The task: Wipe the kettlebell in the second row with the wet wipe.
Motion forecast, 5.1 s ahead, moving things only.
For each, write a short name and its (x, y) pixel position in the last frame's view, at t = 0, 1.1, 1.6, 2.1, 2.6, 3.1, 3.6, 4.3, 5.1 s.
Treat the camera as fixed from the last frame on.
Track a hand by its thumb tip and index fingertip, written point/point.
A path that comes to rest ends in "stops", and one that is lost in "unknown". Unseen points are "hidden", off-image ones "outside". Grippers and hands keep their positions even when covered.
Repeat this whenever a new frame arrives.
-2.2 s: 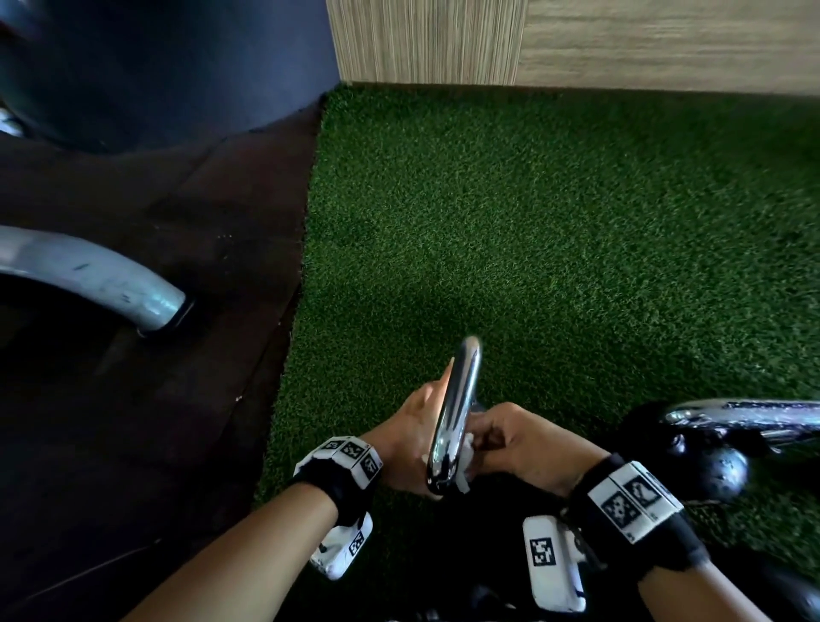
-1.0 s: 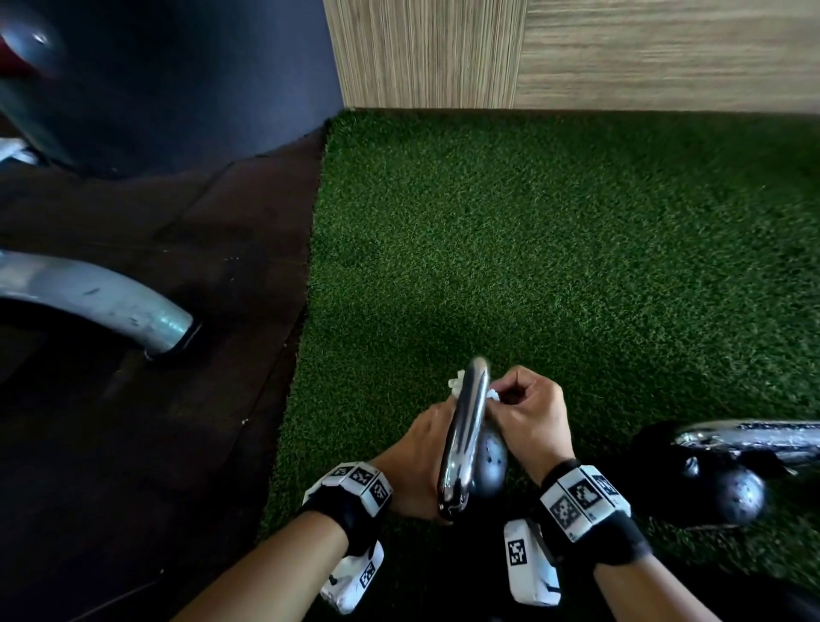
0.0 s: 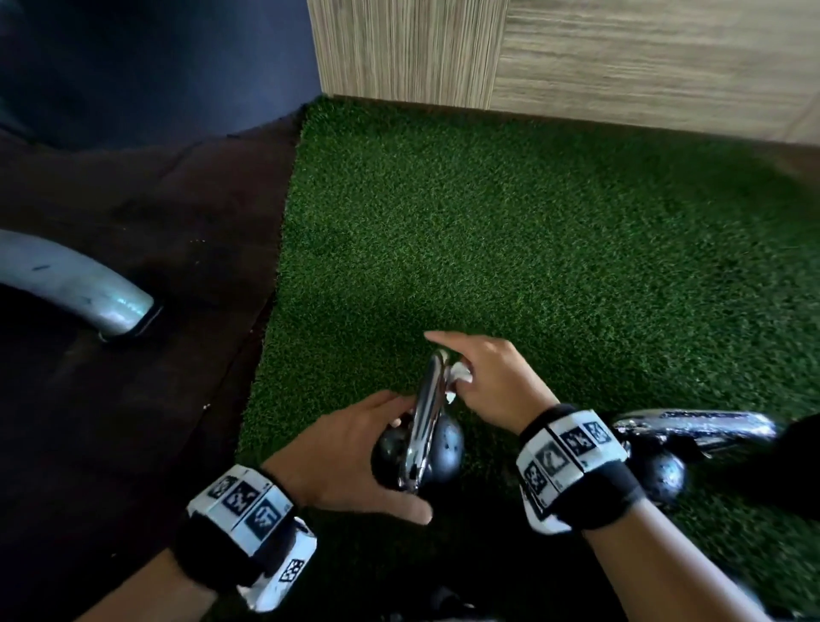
white wet wipe: (457, 377) (581, 422) (762, 408) (731, 416) (745, 426) (793, 463) (742, 478) (805, 406) (732, 437)
black kettlebell with chrome handle: (422, 439) (441, 454) (462, 442) stops
small black kettlebell with chrome handle: (673, 455) (673, 455) (651, 455) (660, 454) (653, 454) (656, 455) (653, 454) (792, 465) (668, 465)
left hand: (427, 519)/(430, 395) (502, 440)/(518, 401) (646, 509)/(609, 443) (654, 455)/(649, 448) (665, 459)/(623, 457) (652, 456)/(619, 468) (663, 460)/(619, 451) (793, 380)/(803, 381) (741, 428)/(748, 406)
right hand: (456, 376)/(425, 332) (578, 432)/(562, 394) (757, 413)/(759, 397) (721, 412)/(709, 395) (744, 415)/(741, 413) (780, 450)/(788, 461) (727, 471)/(749, 474) outside (689, 477)/(675, 438)

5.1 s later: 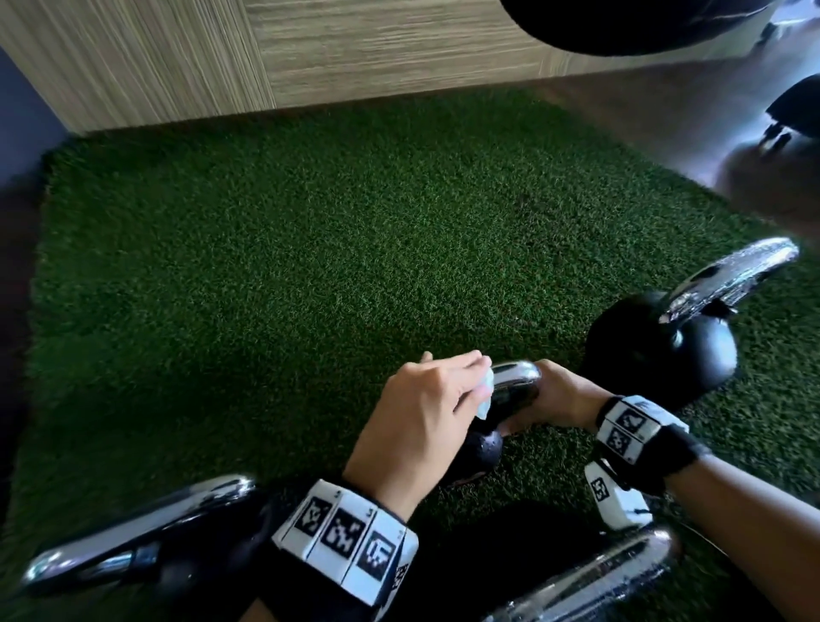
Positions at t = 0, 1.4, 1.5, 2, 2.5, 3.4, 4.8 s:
white wet wipe: (484, 395) (404, 440) (406, 434) (427, 367) (430, 367) (451, 369) (429, 314)
small black kettlebell with chrome handle: (484, 426) (458, 424) (457, 425) (465, 413) (463, 408) (472, 408) (462, 410)
left hand: (487, 383)/(491, 357) (412, 442)/(412, 442) (413, 439)/(413, 441) (430, 358)/(430, 368) (434, 362)/(419, 351) (458, 385)/(449, 361) (418, 319)/(415, 309)
right hand: (499, 432)/(486, 394) (495, 435)/(495, 404) (495, 436)/(497, 403) (519, 448)/(515, 446) (470, 412)/(464, 413) (459, 411)/(459, 406) (456, 330)/(443, 299)

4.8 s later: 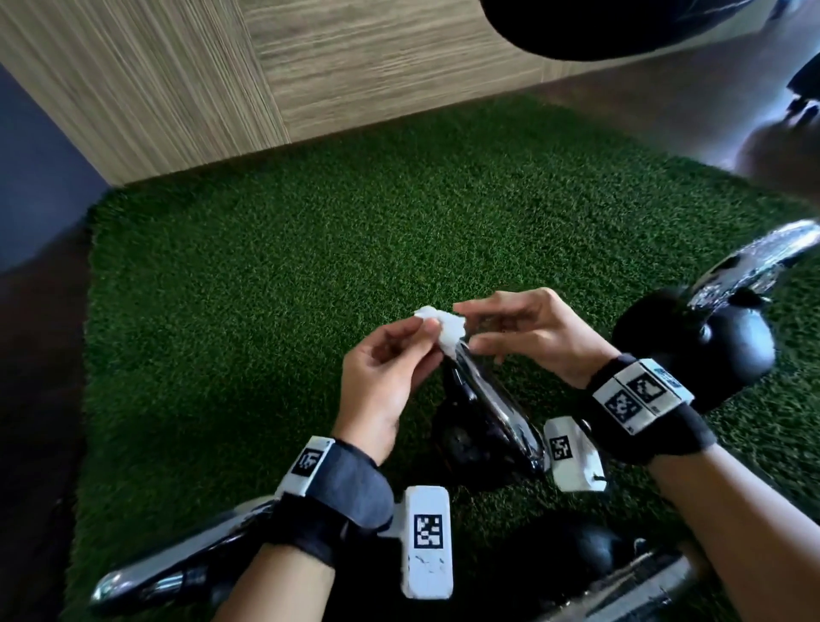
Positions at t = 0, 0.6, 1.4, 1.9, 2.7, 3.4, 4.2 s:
white wet wipe: (443, 328) (482, 311) (494, 359) (489, 337) (465, 350) (466, 404) hidden
small black kettlebell with chrome handle: (484, 421) (490, 419) (485, 414) (483, 407) (469, 400) stops
left hand: (433, 334)/(429, 325) (531, 504)/(444, 379) (494, 480)/(466, 376) (493, 475)/(464, 379) (484, 457)/(468, 382) (482, 449)/(472, 398) (483, 453)/(482, 390)
right hand: (471, 342)/(456, 313) (484, 317)/(491, 321) (489, 367)/(489, 367) (483, 352)/(482, 346) (468, 362)/(462, 344) (469, 407)/(466, 393) (462, 405)/(441, 405)

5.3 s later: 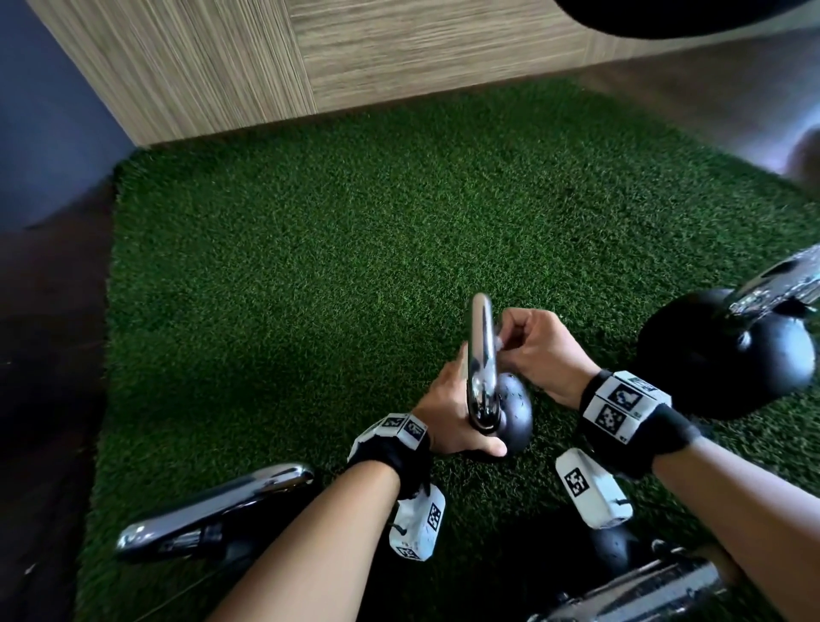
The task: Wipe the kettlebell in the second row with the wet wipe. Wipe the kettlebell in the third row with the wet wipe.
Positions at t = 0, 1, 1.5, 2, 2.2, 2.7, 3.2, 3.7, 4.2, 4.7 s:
white wet wipe: hidden (477, 341) (527, 333) (543, 342) (574, 367) (583, 371) (799, 563) outside outside (696, 600)
small black kettlebell with chrome handle: (493, 389) (506, 400) (504, 406) (506, 403) (502, 413) (507, 417) (498, 416) stops
left hand: (503, 450)/(481, 350) (507, 470)/(484, 357) (503, 516)/(494, 368) (504, 443)/(486, 424) (466, 420)/(464, 402) (458, 414)/(488, 328) (484, 621)/(506, 563) outside/(518, 588) (596, 593)/(552, 602) (591, 588)/(554, 577)
right hand: (480, 367)/(496, 350) (506, 337)/(519, 346) (518, 343)/(490, 304) (528, 336)/(508, 331) (558, 364)/(552, 350) (569, 366)/(564, 345) (780, 549)/(769, 554) outside (680, 611)/(659, 565) (752, 590)/(677, 570)

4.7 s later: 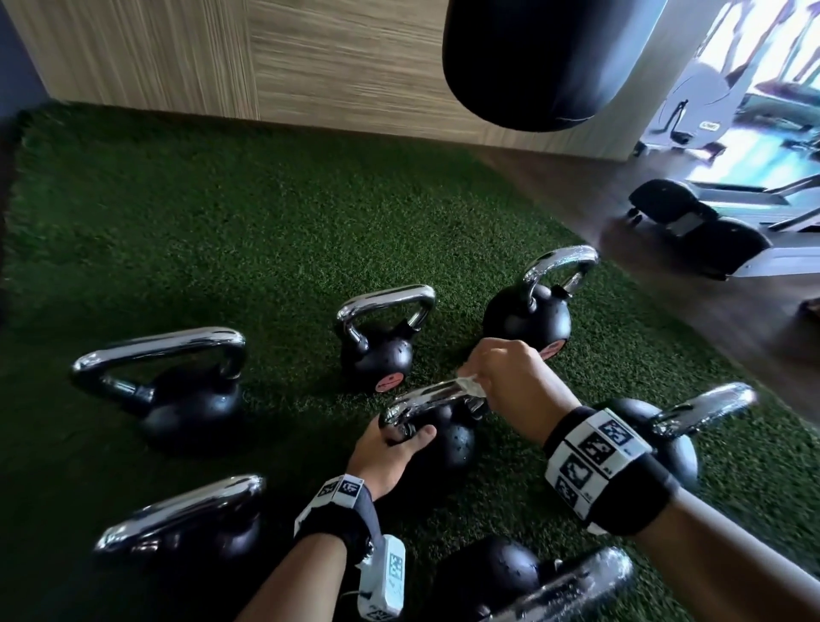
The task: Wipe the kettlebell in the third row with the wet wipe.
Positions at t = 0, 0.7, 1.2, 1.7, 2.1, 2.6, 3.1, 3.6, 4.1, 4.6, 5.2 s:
white wet wipe: (470, 386) (507, 388) (504, 391) (495, 408) (514, 327) (456, 355) (474, 394) (411, 399) (380, 417) (392, 455) (415, 388)
medium black kettlebell with chrome handle: (433, 433) (438, 424) (440, 420) (435, 435) (472, 461) (472, 461) (472, 455) (469, 455) (476, 463) (484, 469) (476, 454)
left hand: (428, 430)/(407, 438) (431, 429)/(407, 432) (440, 433)/(408, 404) (390, 478)/(376, 459) (465, 323)/(453, 339) (463, 350)/(444, 342) (486, 387)/(463, 400) (404, 397)/(402, 386) (369, 420)/(398, 422) (406, 435)/(393, 457) (408, 373)/(402, 378)
right hand: (493, 374)/(464, 374) (505, 369)/(487, 366) (506, 375)/(495, 372) (505, 395)/(500, 394) (523, 318)/(523, 300) (513, 331)/(501, 330) (461, 427)/(460, 407) (459, 425)/(459, 408) (470, 431)/(462, 414) (482, 457)/(469, 418) (478, 464)/(478, 472)

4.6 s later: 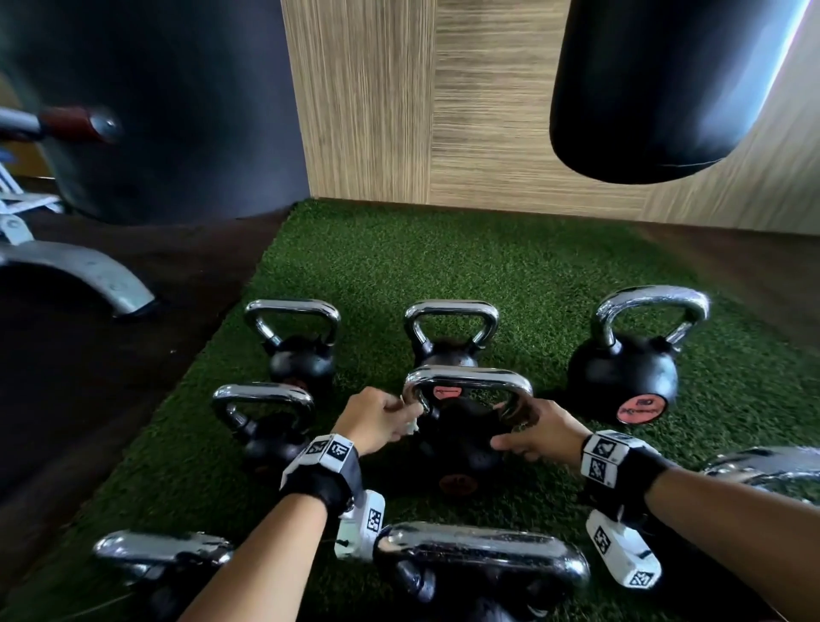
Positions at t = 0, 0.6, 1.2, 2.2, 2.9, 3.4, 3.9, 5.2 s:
white wet wipe: (410, 421) (452, 381) (450, 362) (464, 368) (449, 434) (441, 370) (446, 327) (482, 380)
medium black kettlebell with chrome handle: (464, 431) (465, 422) (467, 421) (465, 420) (469, 425) (463, 424) (463, 424) (469, 409)
left hand: (424, 406)/(412, 426) (446, 363)/(444, 371) (457, 359)/(452, 379) (462, 374)/(459, 368) (441, 442)/(442, 433) (442, 369)/(444, 364) (447, 315)/(443, 325) (469, 471)/(466, 390)
right hand: (490, 449)/(494, 419) (487, 459)/(487, 470) (459, 427)/(461, 408) (460, 426)/(462, 409) (461, 430)/(464, 412) (499, 371)/(494, 353) (448, 329)/(451, 300) (478, 372)/(482, 360)

